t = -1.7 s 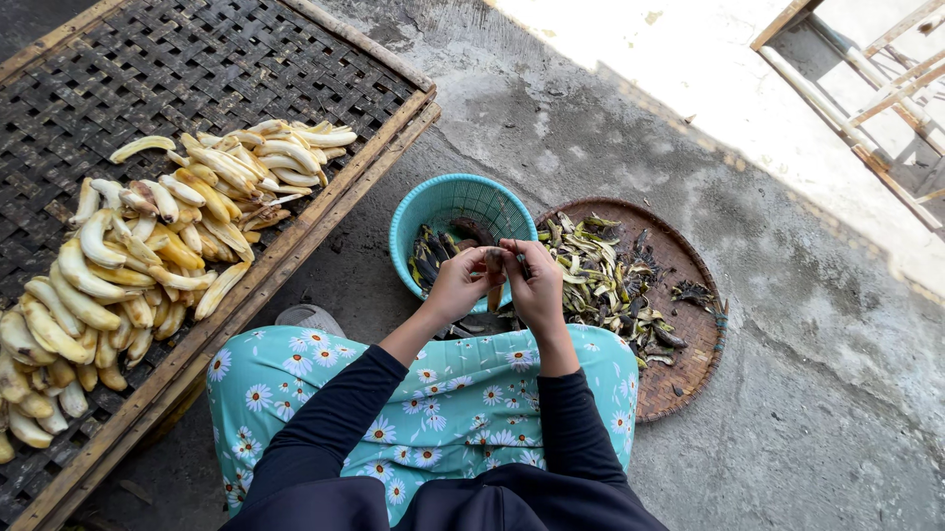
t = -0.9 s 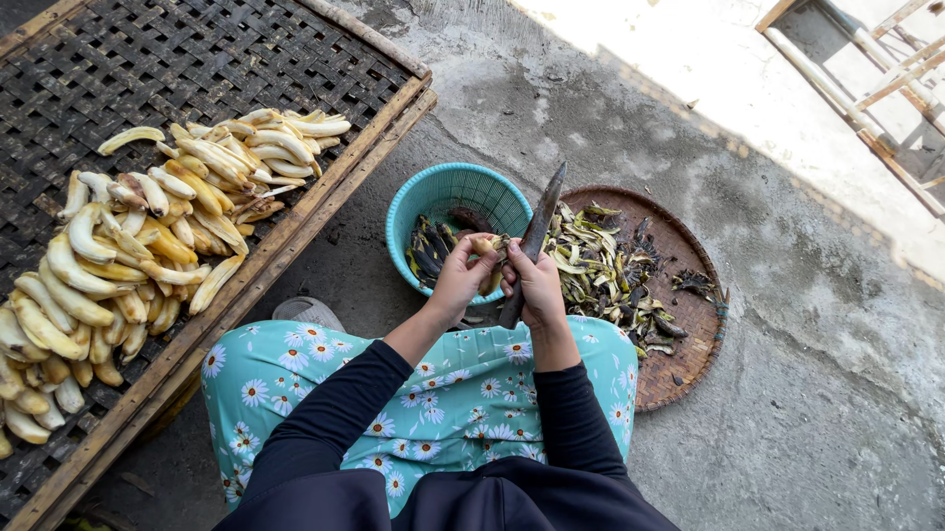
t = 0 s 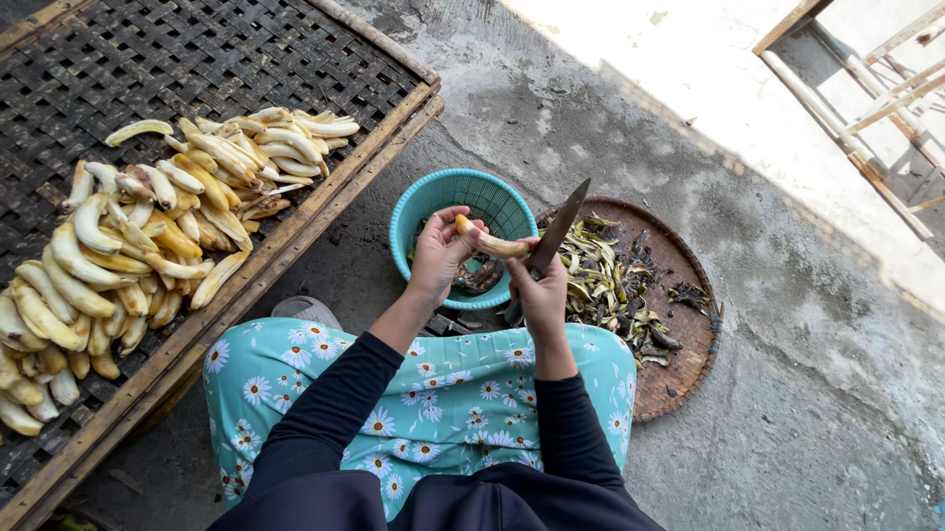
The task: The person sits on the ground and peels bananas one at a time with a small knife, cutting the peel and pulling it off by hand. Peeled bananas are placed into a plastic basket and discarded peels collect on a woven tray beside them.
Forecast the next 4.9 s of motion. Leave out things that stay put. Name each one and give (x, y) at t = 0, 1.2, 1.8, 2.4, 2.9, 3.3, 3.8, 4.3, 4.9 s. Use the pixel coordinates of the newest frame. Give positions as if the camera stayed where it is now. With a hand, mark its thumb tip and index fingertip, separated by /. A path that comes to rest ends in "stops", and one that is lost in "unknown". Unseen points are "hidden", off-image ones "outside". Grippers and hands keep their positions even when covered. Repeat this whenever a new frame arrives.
small knife: (551, 245) hidden (447, 234) (558, 227) (562, 233) (548, 237) (541, 236) (492, 242) (485, 251)
small ripe banana: (492, 243) (435, 252) (448, 255) (281, 225) (129, 197) stops
small ripe banana: hidden hidden hidden hidden hidden hidden (454, 278) (476, 236) (460, 242)
left hand: (472, 231)/(468, 213) (416, 215)/(431, 218) (442, 224)/(461, 217) (140, 163)/(108, 140) (447, 253)/(453, 246) (435, 270)/(438, 262) (469, 259)/(468, 272) (488, 225)/(487, 226) (481, 231)/(453, 238)
right hand: (508, 259)/(514, 242) (457, 282)/(452, 243) (470, 267)/(475, 227) (561, 253)/(589, 221) (565, 256)/(592, 229) (553, 260)/(573, 234) (545, 258)/(562, 233) (503, 262)/(519, 222) (499, 272)/(511, 233)

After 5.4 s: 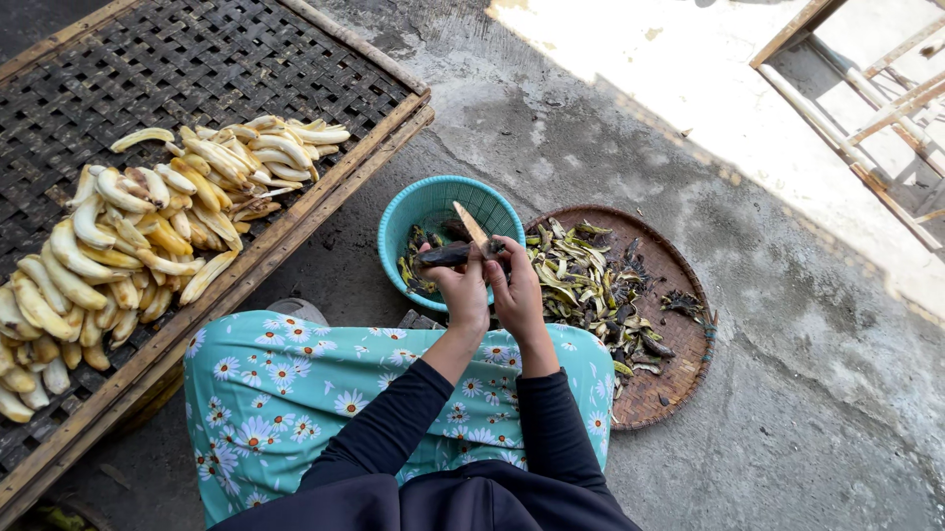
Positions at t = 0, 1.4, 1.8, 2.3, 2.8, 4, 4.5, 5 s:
small knife: (478, 239) (511, 231) (514, 254) (586, 277) (522, 232) (526, 263) (621, 246) (557, 236)
small ripe banana: (456, 254) (491, 239) (486, 240) (468, 211) (493, 242) (491, 243) (494, 268) (453, 240)
left hand: (475, 247)/(428, 241) (503, 248)/(500, 221) (496, 247)/(492, 224) (465, 219)/(457, 196) (503, 239)/(510, 241) (505, 245)/(493, 213) (500, 260)/(505, 233) (426, 202)/(455, 203)
right hand: (489, 263)/(496, 239) (519, 263)/(524, 225) (522, 259)/(510, 234) (605, 266)/(587, 263) (515, 260)/(518, 249) (522, 275)/(526, 265) (594, 248)/(604, 246) (490, 276)/(494, 240)

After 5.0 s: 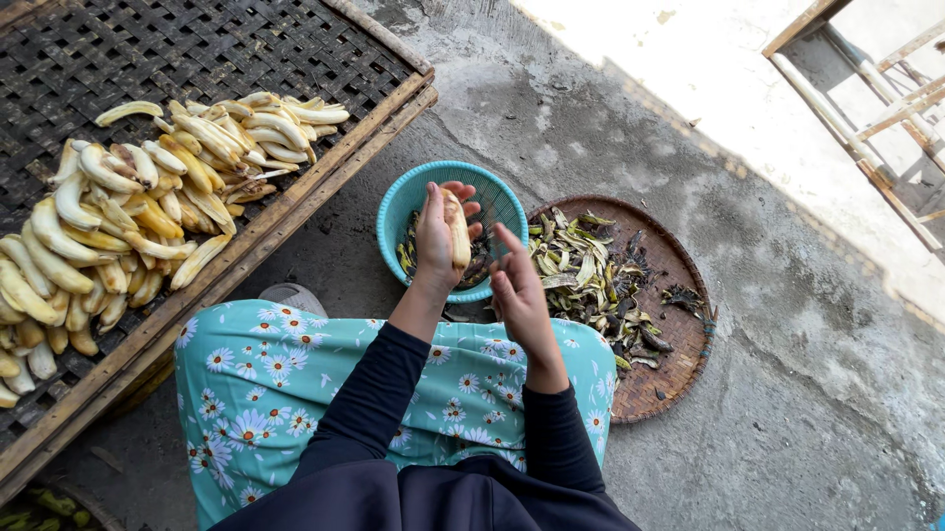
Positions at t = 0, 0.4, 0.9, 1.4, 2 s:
small knife: (564, 228) (512, 218) (676, 260) (615, 265) (471, 252)
small ripe banana: (456, 229) (490, 234) (467, 245) (477, 230) (460, 214)
left hand: (429, 189)/(459, 190) (477, 222)/(497, 213) (449, 207)/(464, 201) (451, 188)/(472, 179) (425, 168)/(447, 159)
right hand: (495, 269)/(499, 231) (496, 253)/(498, 249) (648, 274)/(638, 261) (632, 258)/(639, 234) (485, 273)/(484, 234)

